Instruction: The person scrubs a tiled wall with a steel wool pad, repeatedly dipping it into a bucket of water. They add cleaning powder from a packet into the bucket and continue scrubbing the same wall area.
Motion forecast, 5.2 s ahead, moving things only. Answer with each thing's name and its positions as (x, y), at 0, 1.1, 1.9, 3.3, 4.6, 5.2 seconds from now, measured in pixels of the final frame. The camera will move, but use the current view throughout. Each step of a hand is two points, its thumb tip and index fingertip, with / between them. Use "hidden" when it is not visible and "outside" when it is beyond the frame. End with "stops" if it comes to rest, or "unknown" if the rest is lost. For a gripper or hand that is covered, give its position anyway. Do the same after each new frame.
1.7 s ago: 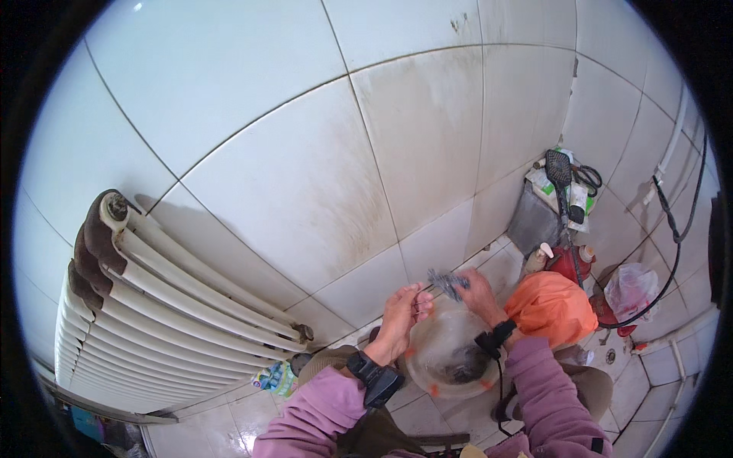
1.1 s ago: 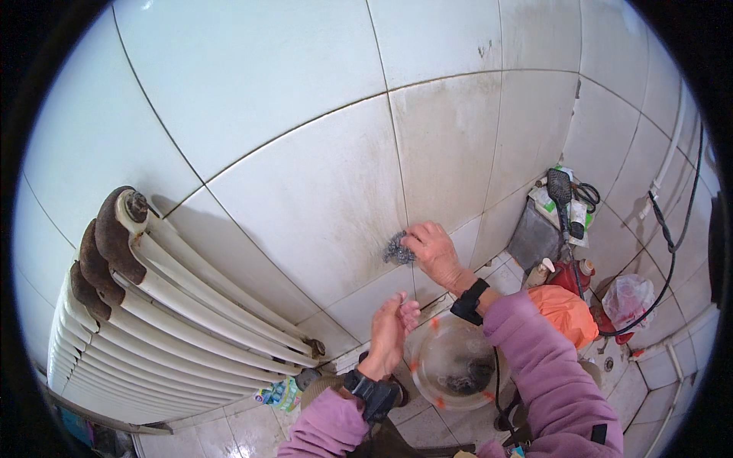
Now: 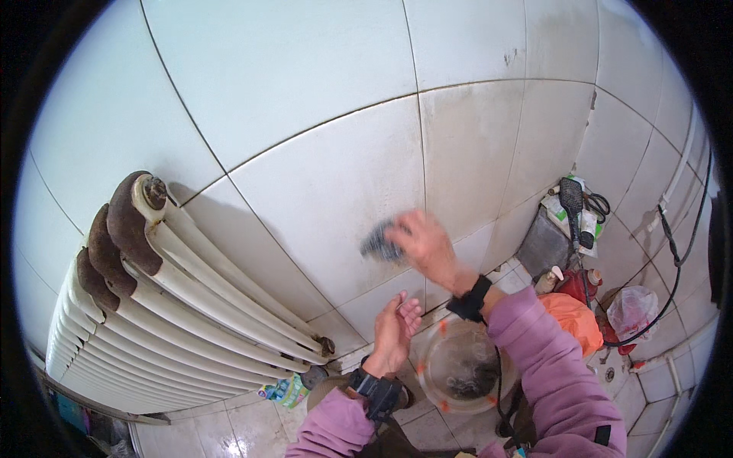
silver steel wool pad: (383, 240) (402, 178) (399, 279) (365, 294) (418, 250) (366, 262)
left hand: (397, 296)/(406, 295) (379, 295)/(388, 291) (369, 294)/(377, 290) (326, 291)/(339, 283) stops
right hand: (402, 242)/(391, 233) (422, 199)/(414, 181) (410, 279)/(405, 269) (383, 295)/(382, 283) (415, 261)/(422, 249) (381, 266)/(380, 255)

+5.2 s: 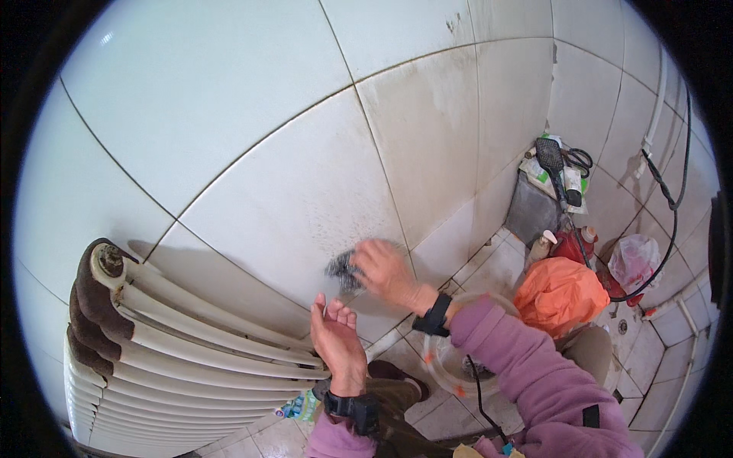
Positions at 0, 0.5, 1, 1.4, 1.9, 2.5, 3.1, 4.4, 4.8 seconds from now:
silver steel wool pad: (345, 269) (382, 235) (362, 224) (341, 216) (325, 255) (284, 220) (335, 184) (403, 266) (322, 73)
left hand: (313, 305)/(321, 295) (331, 298)/(342, 288) (342, 293)/(356, 282) (345, 290)/(358, 282) (329, 295)/(340, 284) (322, 300)/(332, 288) (321, 298)/(330, 288) (402, 273)/(387, 264) (311, 93)/(324, 59)
right hand: (362, 270)/(357, 260) (392, 240)/(390, 225) (377, 223)/(368, 212) (359, 209)/(352, 204) (340, 249)/(334, 244) (314, 219)/(300, 209) (361, 188)/(351, 176) (490, 278)/(484, 278) (497, 281)/(493, 284)

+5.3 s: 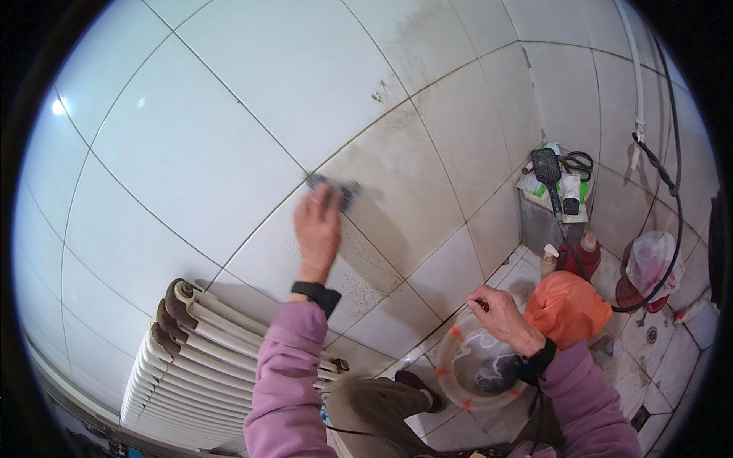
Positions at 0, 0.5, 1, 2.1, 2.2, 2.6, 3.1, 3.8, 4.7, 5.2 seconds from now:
silver steel wool pad: (333, 191) (340, 192) (328, 179) (319, 155) (337, 172) (328, 187) (353, 216) (375, 236) (469, 359) (482, 351)
left hand: (332, 211)/(337, 192) (338, 213)/(343, 197) (328, 201)/(331, 184) (329, 184)/(331, 167) (341, 196)/(341, 180) (331, 213)/(332, 196) (352, 239)/(357, 225) (375, 258)/(382, 241) (470, 372)/(470, 359) (480, 357)/(481, 347)
right hand: (471, 303)/(472, 301) (473, 304)/(475, 301) (474, 302)/(475, 300) (475, 300)/(476, 298) (472, 300)/(474, 298) (478, 298)/(481, 297) (477, 297)/(479, 295) (488, 298)/(487, 296) (515, 316)/(515, 310) (515, 320)/(514, 314)

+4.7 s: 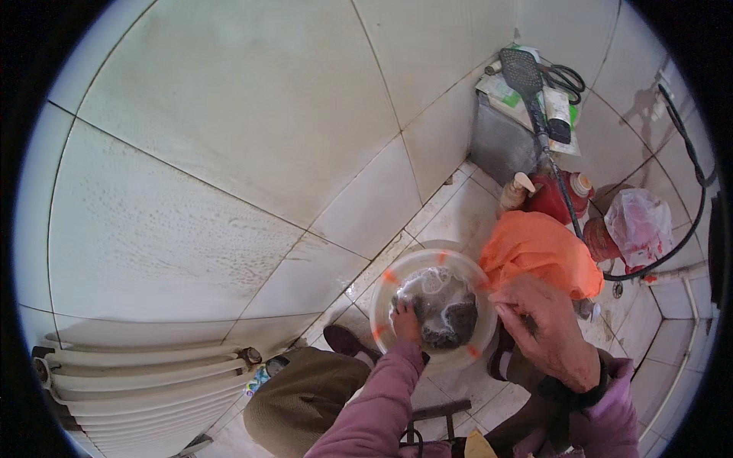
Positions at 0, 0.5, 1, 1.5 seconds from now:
silver steel wool pad: (409, 303) (425, 297) (416, 282) (422, 281)
left hand: (413, 320)/(410, 303) (423, 304)/(424, 291) (414, 289)/(412, 280) (422, 284)/(418, 274)
right hand: (502, 313)/(502, 302) (500, 318)/(500, 309) (494, 316)/(494, 307) (483, 307)/(486, 297)

